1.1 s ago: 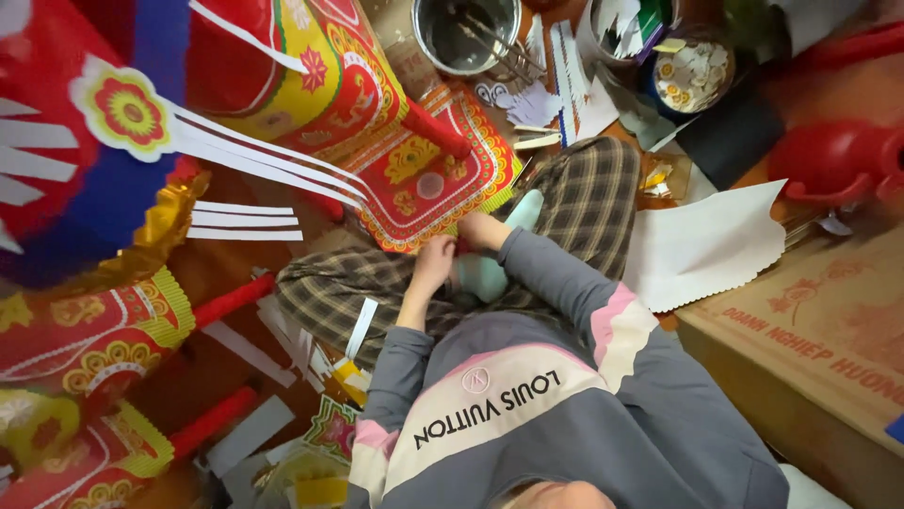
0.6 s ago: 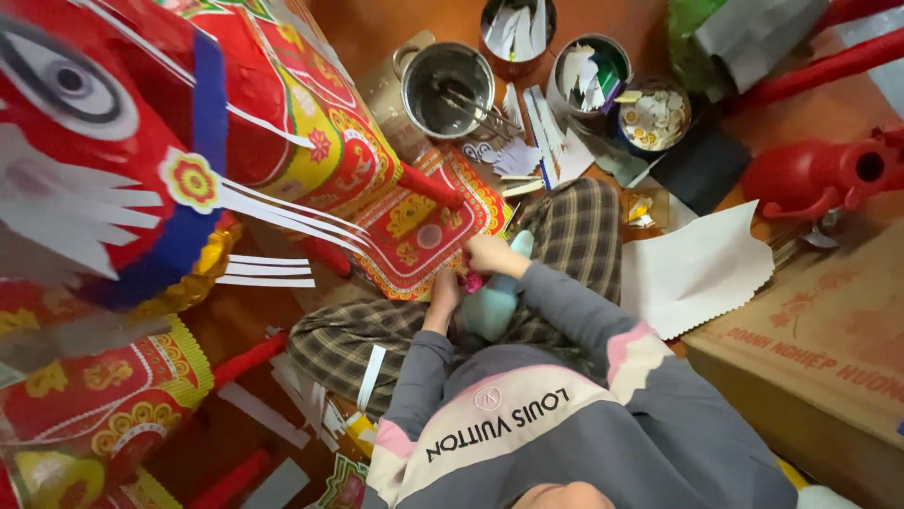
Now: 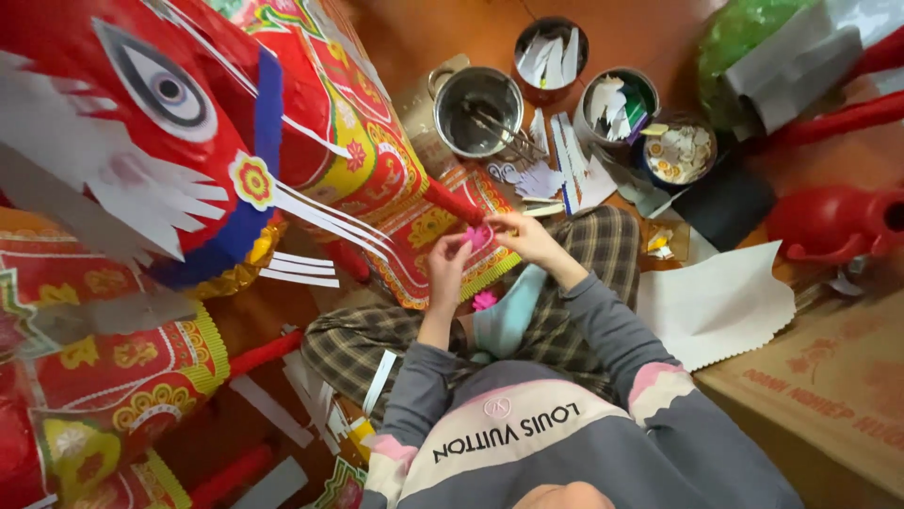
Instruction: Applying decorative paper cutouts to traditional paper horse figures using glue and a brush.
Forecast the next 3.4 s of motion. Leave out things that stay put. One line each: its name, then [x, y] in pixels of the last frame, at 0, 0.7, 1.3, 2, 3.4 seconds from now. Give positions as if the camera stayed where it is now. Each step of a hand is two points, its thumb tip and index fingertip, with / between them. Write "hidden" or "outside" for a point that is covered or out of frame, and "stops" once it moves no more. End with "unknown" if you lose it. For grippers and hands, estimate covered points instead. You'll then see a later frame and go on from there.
pink paper flower cutout: [479, 236] [476, 249] [475, 201] [483, 193] [477, 187]
long dark glue brush: [506, 133] [510, 128] [528, 160] [551, 185] [520, 214]
left hand: [474, 243]/[468, 234] [469, 254]/[468, 243] [469, 207]/[469, 198] [478, 199]/[477, 186] [465, 190]/[468, 180]
right hand: [494, 236]/[483, 215] [511, 172]/[504, 156] [543, 179]/[531, 176] [578, 242]/[569, 232] [575, 252]/[554, 234]

